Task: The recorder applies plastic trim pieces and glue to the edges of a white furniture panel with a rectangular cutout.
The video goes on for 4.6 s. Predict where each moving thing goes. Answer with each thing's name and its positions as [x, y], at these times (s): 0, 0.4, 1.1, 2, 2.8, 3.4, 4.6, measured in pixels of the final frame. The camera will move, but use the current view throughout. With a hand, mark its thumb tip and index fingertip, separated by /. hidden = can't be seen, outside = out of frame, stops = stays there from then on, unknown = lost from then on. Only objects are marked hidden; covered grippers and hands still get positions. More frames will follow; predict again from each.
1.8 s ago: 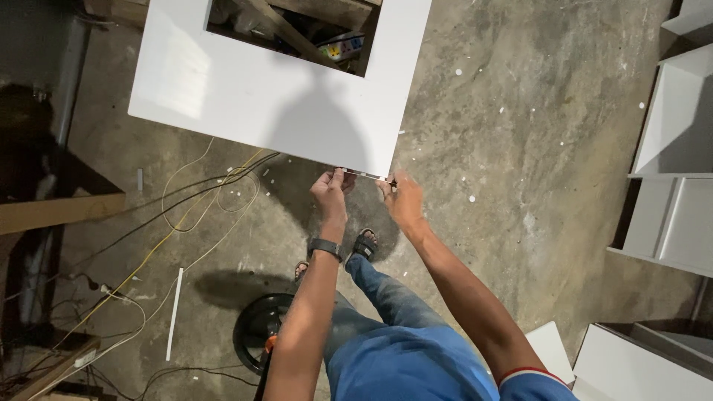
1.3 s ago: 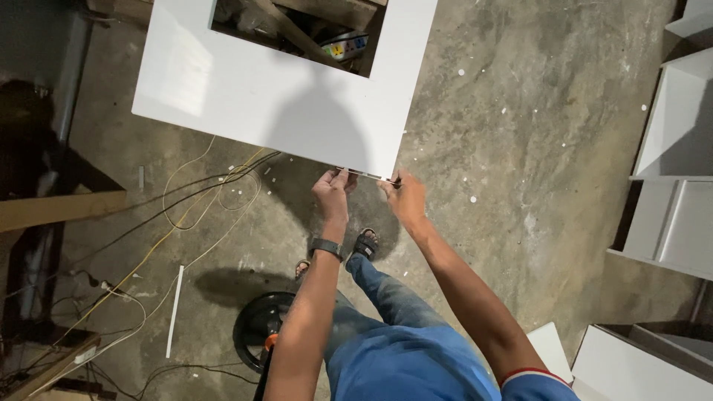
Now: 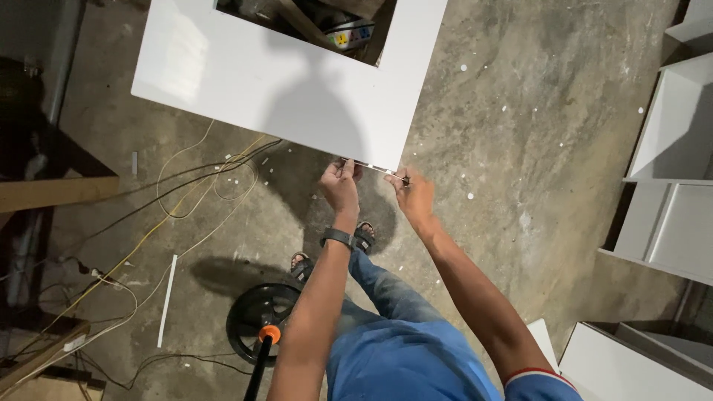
right hand: [386, 175]/[399, 178] [386, 177]/[400, 178] [387, 174]/[400, 175] [388, 175]/[398, 174] [387, 173]/[408, 146] stops

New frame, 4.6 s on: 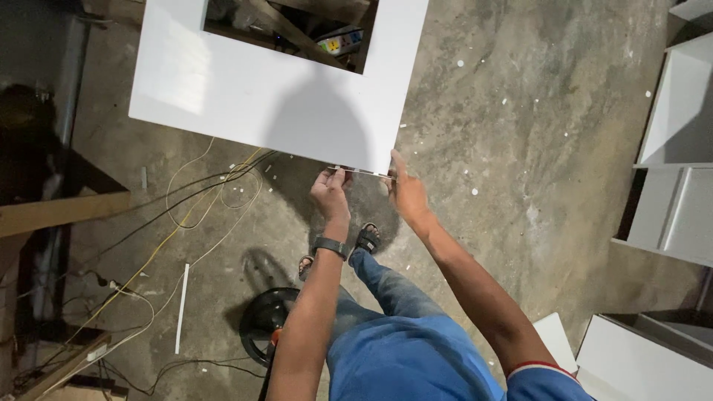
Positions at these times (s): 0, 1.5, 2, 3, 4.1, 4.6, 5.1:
short white plastic trim strip: [361, 172] [279, 125] [244, 11] outside outside outside outside
left hand: [339, 170]/[339, 166] [258, 112]/[269, 107] outside outside outside outside outside
right hand: [387, 181]/[398, 149] [318, 171]/[316, 143] outside outside outside outside outside

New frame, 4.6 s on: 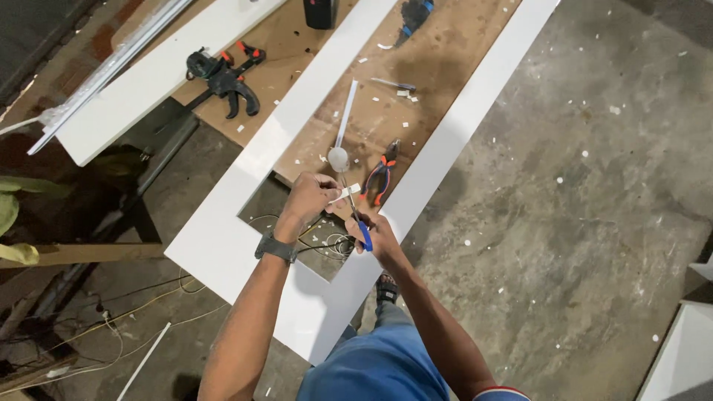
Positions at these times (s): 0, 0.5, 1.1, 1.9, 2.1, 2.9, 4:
short white plastic trim strip: [341, 195] [353, 186] [365, 187] [343, 196] [329, 220] [290, 318] [313, 359]
blue-handled scissors: [358, 217] [377, 199] [399, 185] [381, 162] [374, 159] [359, 192] hidden
left hand: [340, 192]/[339, 194] [351, 184]/[350, 186] [362, 184]/[362, 185] [344, 191]/[350, 187] [329, 209]/[334, 204] [280, 295]/[278, 285] [302, 349]/[304, 345]
right hand: [347, 222]/[350, 229] [358, 214]/[356, 215] [370, 208]/[373, 218] [373, 173]/[388, 162] [374, 168]/[379, 160] [304, 333]/[298, 333] [325, 376]/[327, 367]

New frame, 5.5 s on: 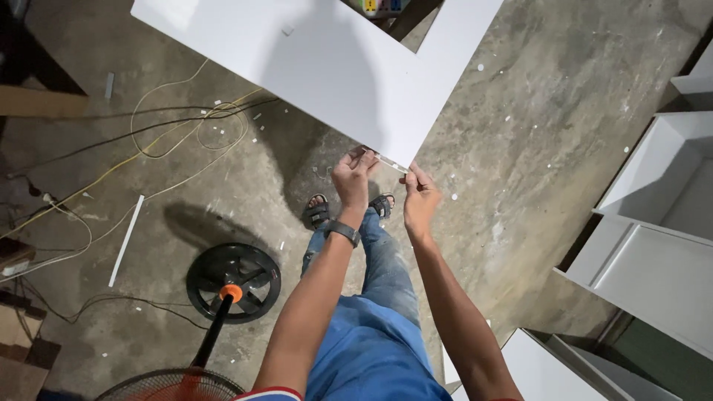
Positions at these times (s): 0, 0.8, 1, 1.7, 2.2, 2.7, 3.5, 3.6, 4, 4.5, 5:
short white plastic trim strip: [388, 162] [388, 163] [389, 163] [384, 161] [390, 162] [389, 165] [383, 160] [384, 159] [383, 164] [404, 206] [480, 212]
left hand: [368, 152]/[367, 148] [370, 152]/[369, 148] [371, 151]/[369, 147] [372, 152]/[373, 151] [375, 153]/[382, 153] [381, 159]/[384, 157] [382, 159]/[380, 152] [381, 158]/[377, 150] [374, 161]/[375, 153] [398, 210]/[400, 191] [478, 233]/[464, 205]
right hand: [409, 173]/[409, 162] [410, 172]/[408, 163] [410, 171]/[409, 163] [403, 169]/[404, 163] [409, 158]/[404, 151] [410, 146]/[404, 147] [406, 172]/[405, 171] [406, 172]/[403, 171] [407, 179]/[406, 177] [432, 218]/[427, 209] [481, 235]/[486, 222]

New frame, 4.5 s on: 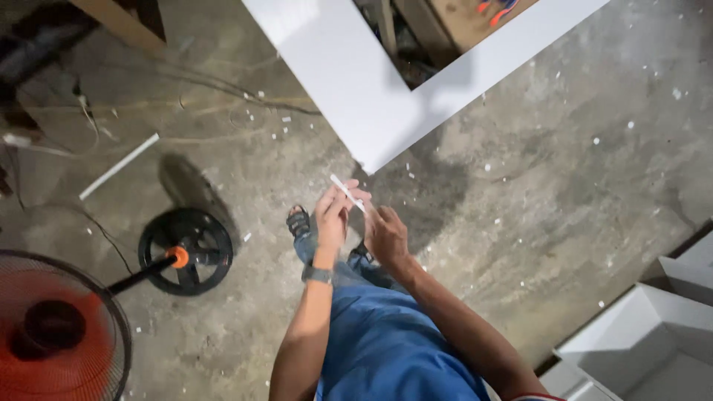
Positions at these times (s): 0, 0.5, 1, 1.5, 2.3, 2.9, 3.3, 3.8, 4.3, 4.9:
short white plastic trim strip: [349, 194] [392, 195] [410, 219] [364, 203] [318, 211] [272, 184] [292, 192] [335, 163] [346, 159] [350, 159]
left hand: [342, 192]/[351, 182] [384, 210]/[384, 188] [408, 231]/[414, 211] [368, 205]/[373, 184] [311, 204]/[325, 200] [271, 178]/[283, 180] [294, 186]/[301, 193] [331, 149]/[338, 153] [341, 146]/[344, 151] [344, 145]/[346, 150]
right hand: [368, 217]/[367, 205] [386, 214]/[395, 207] [412, 223]/[408, 219] [387, 217]/[387, 209] [330, 229]/[331, 216] [289, 194]/[289, 201] [303, 206]/[305, 206] [351, 186]/[355, 182] [365, 182]/[368, 184] [368, 180]/[368, 182]

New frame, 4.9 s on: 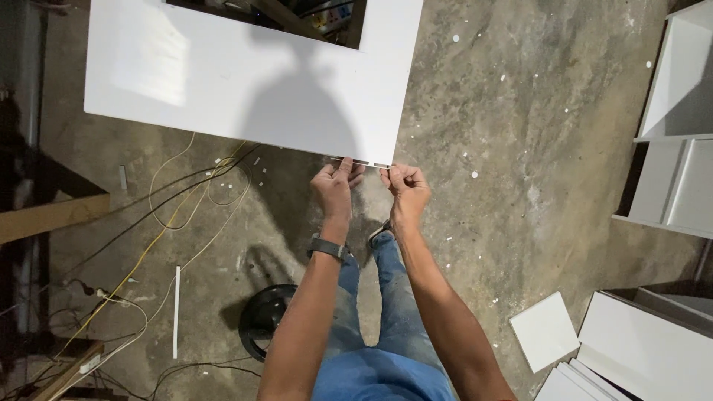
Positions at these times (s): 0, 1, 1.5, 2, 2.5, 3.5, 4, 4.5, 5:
left hand: [347, 157]/[351, 160] [346, 158]/[353, 161] [346, 155]/[356, 156] [358, 158]/[351, 156] [362, 159]/[347, 158] stops
right hand: [395, 167]/[396, 168] [395, 138]/[388, 146] [391, 138]/[386, 142] [387, 139]/[383, 141] [387, 140]/[399, 153] [321, 81]/[312, 18] stops

